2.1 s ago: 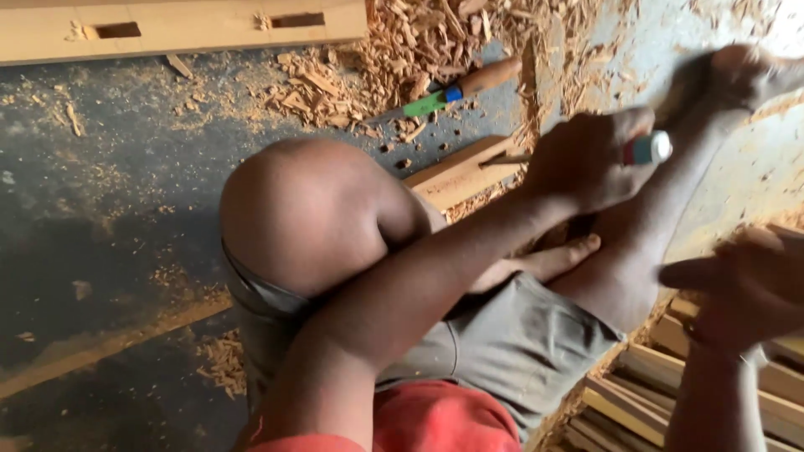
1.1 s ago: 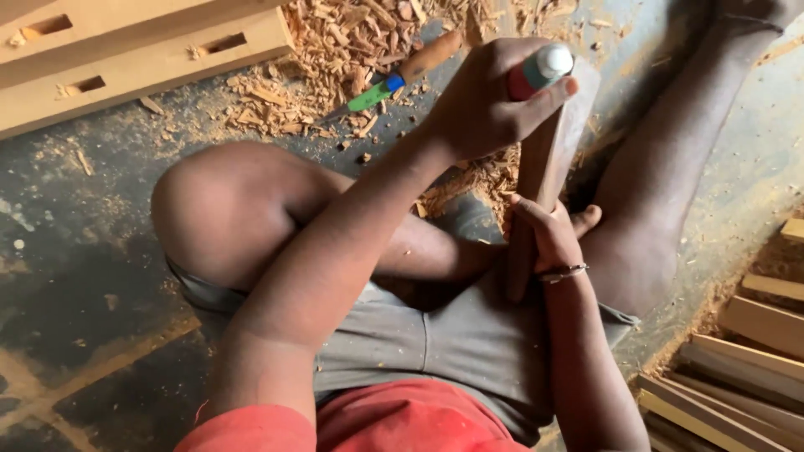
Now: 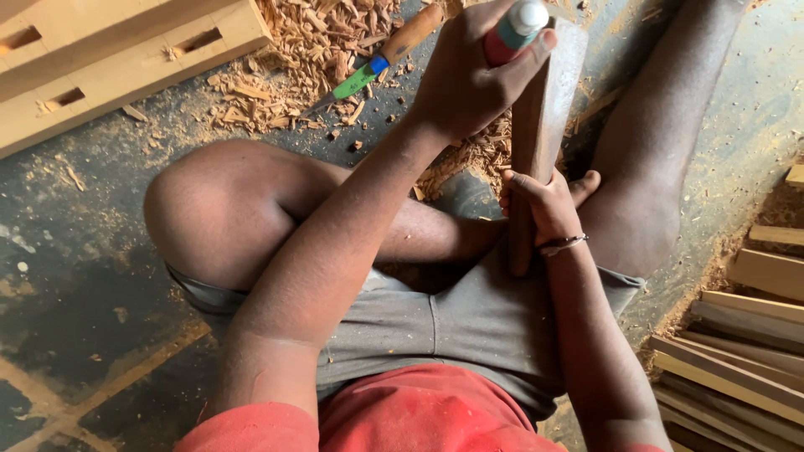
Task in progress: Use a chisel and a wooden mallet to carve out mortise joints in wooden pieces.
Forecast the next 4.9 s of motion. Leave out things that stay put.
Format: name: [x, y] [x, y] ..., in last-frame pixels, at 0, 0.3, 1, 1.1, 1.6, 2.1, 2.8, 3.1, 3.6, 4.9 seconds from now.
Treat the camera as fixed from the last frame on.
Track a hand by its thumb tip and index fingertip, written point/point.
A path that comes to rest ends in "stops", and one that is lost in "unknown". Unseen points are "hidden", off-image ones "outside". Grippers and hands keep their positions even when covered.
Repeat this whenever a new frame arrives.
chisel with red and teal handle: [498, 53] [485, 48] [488, 44] [487, 49] [483, 74] [462, 52] [464, 55] [456, 66] [452, 23] [428, 25]
wooden mallet: [540, 129] [682, 86] [745, 37] outside [630, 54] [578, 30] [784, 2] [565, 59] outside [516, 105]
left hand: [550, 38]/[533, 34] [541, 37]/[516, 54] [509, 53]/[521, 46] [512, 48]/[523, 32] [514, 57]/[498, 69] [518, 50]/[506, 62] [497, 54]/[488, 69] [490, 56]/[478, 71] [473, 32]/[466, 43] [477, 2]/[453, 28]
right hand: [508, 174]/[515, 172] [583, 181]/[607, 153] [692, 116]/[739, 98] [678, 100]/[719, 82] [660, 134]/[719, 108] [631, 113]/[685, 65] [612, 150]/[736, 90] [606, 120]/[645, 94] [604, 84]/[657, 58] [482, 133]/[491, 131]

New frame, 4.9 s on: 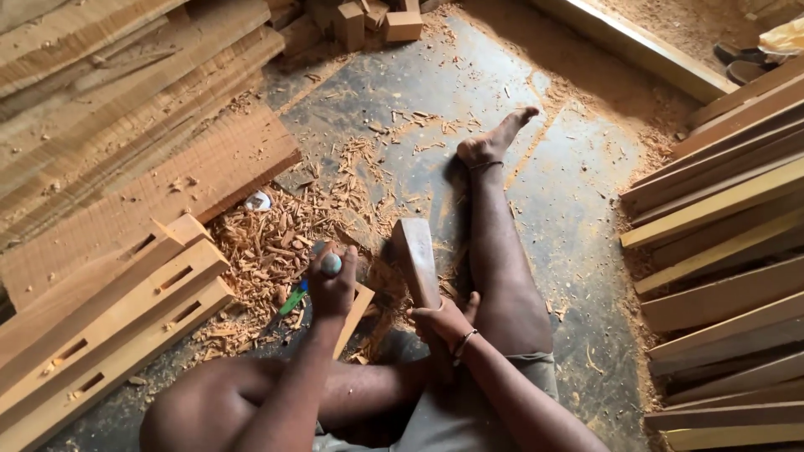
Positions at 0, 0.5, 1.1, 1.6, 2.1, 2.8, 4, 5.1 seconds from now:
chisel with red and teal handle: [332, 269] [401, 283] [399, 297] [358, 279] [336, 274] [308, 268] [280, 298] [262, 279]
wooden mallet: [422, 282] [419, 258] [433, 251] [434, 236] [370, 283] [409, 240] [353, 264] [371, 279]
left hand: [352, 248]/[346, 264] [406, 288]/[396, 293] [428, 305]/[419, 279] [385, 257]/[381, 266] [344, 241]/[343, 252] [322, 258]/[325, 267] [304, 281]/[301, 286] [278, 260]/[267, 268]
right hand: [409, 310]/[417, 306] [427, 302]/[416, 316] [441, 308]/[442, 325] [433, 305]/[433, 293] [426, 271]/[424, 243] [436, 312]/[456, 274] [392, 304]/[398, 282] [376, 306]/[370, 315]

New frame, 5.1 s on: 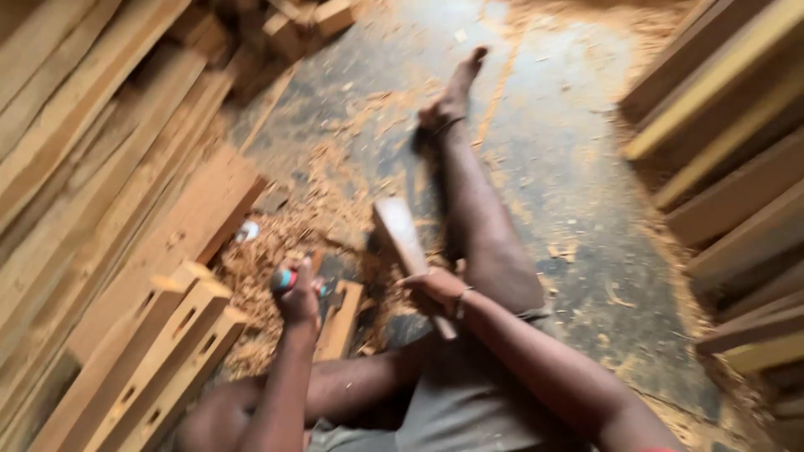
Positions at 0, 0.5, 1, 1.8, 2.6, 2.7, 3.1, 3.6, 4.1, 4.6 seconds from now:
chisel with red and teal handle: [301, 284] [342, 302] [403, 298] [399, 294] [400, 285] [389, 288] [379, 275] [384, 280] [363, 272] [358, 274]
wooden mallet: [408, 255] [437, 270] [449, 239] [432, 239] [478, 229] [512, 234] [485, 224] [536, 207] [550, 197] [433, 218]
left hand: [311, 265]/[303, 273] [357, 281]/[342, 293] [432, 290]/[413, 282] [428, 286]/[405, 276] [418, 274]/[398, 258] [404, 277]/[393, 267] [397, 264]/[392, 271] [412, 271]/[402, 281] [385, 249]/[382, 259] [378, 252]/[373, 262]
right hand: [419, 279]/[417, 287] [440, 304]/[449, 304] [453, 290]/[460, 290] [448, 277]/[449, 273] [482, 281]/[484, 266] [502, 258]/[494, 234] [471, 256]/[479, 234] [475, 265]/[487, 244] [472, 267]/[494, 250] [469, 255]/[495, 245]

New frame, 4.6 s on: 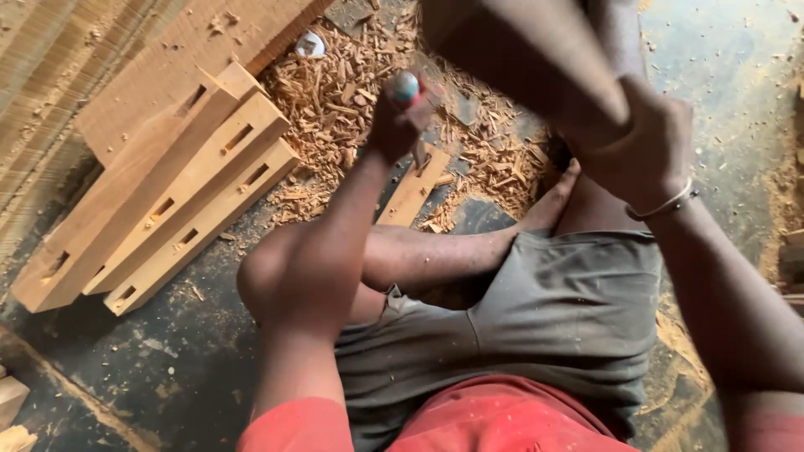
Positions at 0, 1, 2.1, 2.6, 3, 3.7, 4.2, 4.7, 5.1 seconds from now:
chisel with red and teal handle: [410, 113] hidden [447, 114] [451, 113] [470, 115] [464, 100] [457, 130] [441, 136] [431, 139]
wooden mallet: [540, 63] [480, 124] [549, 122] [660, 110] [633, 82] [702, 106] [514, 90] [495, 119] [613, 61]
left hand: [441, 94]/[431, 105] [475, 148]/[458, 150] [487, 108]/[465, 118] [491, 108]/[465, 116] [495, 107]/[477, 117] [491, 96]/[477, 104] [482, 120]/[477, 116] [467, 143]/[464, 124] [470, 129]/[466, 132]
right hand: [565, 120]/[600, 116] [544, 135]/[566, 116] [528, 174]/[532, 175] [596, 179]/[611, 155] [585, 145]/[611, 132] [638, 137]/[664, 114] [602, 134]/[620, 127] [582, 146]/[602, 137] [545, 142]/[561, 127]

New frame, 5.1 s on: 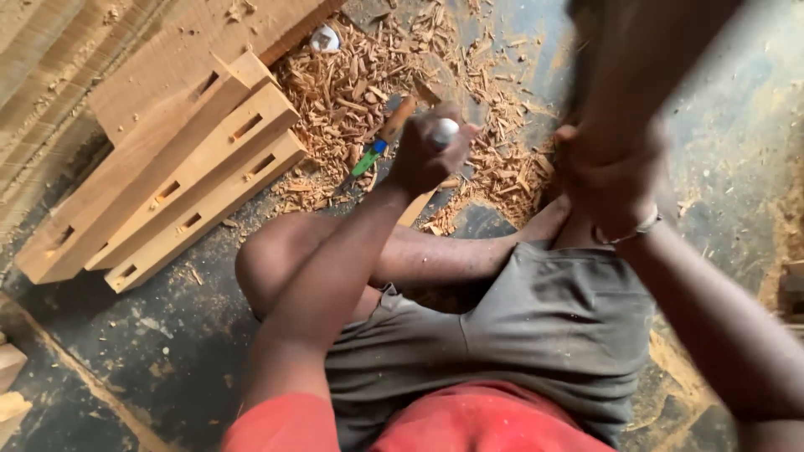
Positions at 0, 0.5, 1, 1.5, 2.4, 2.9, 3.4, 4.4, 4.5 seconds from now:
chisel with red and teal handle: [441, 137] [458, 92] [437, 105] [427, 107] [444, 118] [447, 122] [441, 115] [455, 84] [469, 154]
wooden mallet: [641, 69] [544, 116] [536, 124] [528, 130] [530, 126] [565, 113] [533, 84] [612, 85] [627, 101]
left hand: [482, 129]/[478, 132] [486, 111]/[474, 114] [445, 83]/[443, 98] [464, 93]/[433, 108] [484, 115]/[453, 126] [480, 113]/[459, 122] [473, 110]/[464, 113] [475, 113]/[466, 110] [474, 109]/[466, 101]
right hand: [559, 150]/[578, 135] [528, 177]/[537, 166] [521, 164]/[528, 162] [484, 177]/[489, 125] [507, 166]/[543, 140] [534, 162]/[545, 145] [559, 152]/[603, 126] [552, 154]/[583, 126] [552, 156]/[586, 130]

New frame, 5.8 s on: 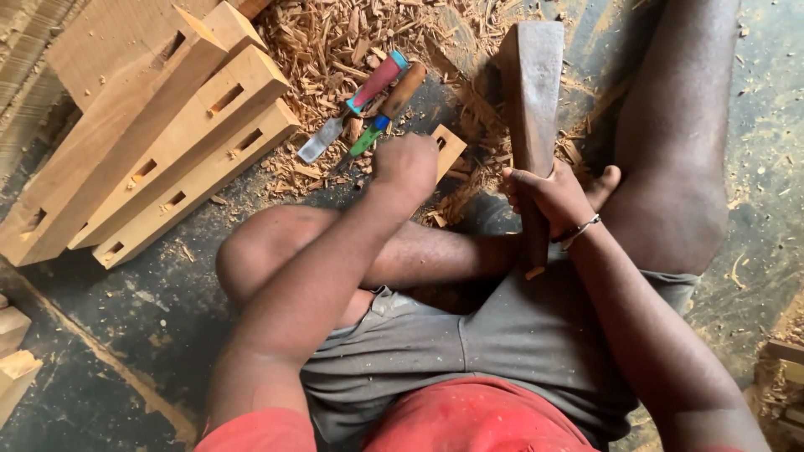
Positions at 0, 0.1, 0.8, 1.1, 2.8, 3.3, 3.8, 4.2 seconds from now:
wooden-handled chisel with green and blue bands: [381, 122] [381, 122] [381, 122] [394, 108] hidden hidden hidden [458, 78]
left hand: [431, 166]/[426, 162] [459, 183]/[454, 176] [419, 101]/[415, 90] [396, 96]/[389, 96] [391, 73]/[392, 59] [305, 110]/[291, 87] [401, 94]/[375, 55] [496, 88]/[488, 95]

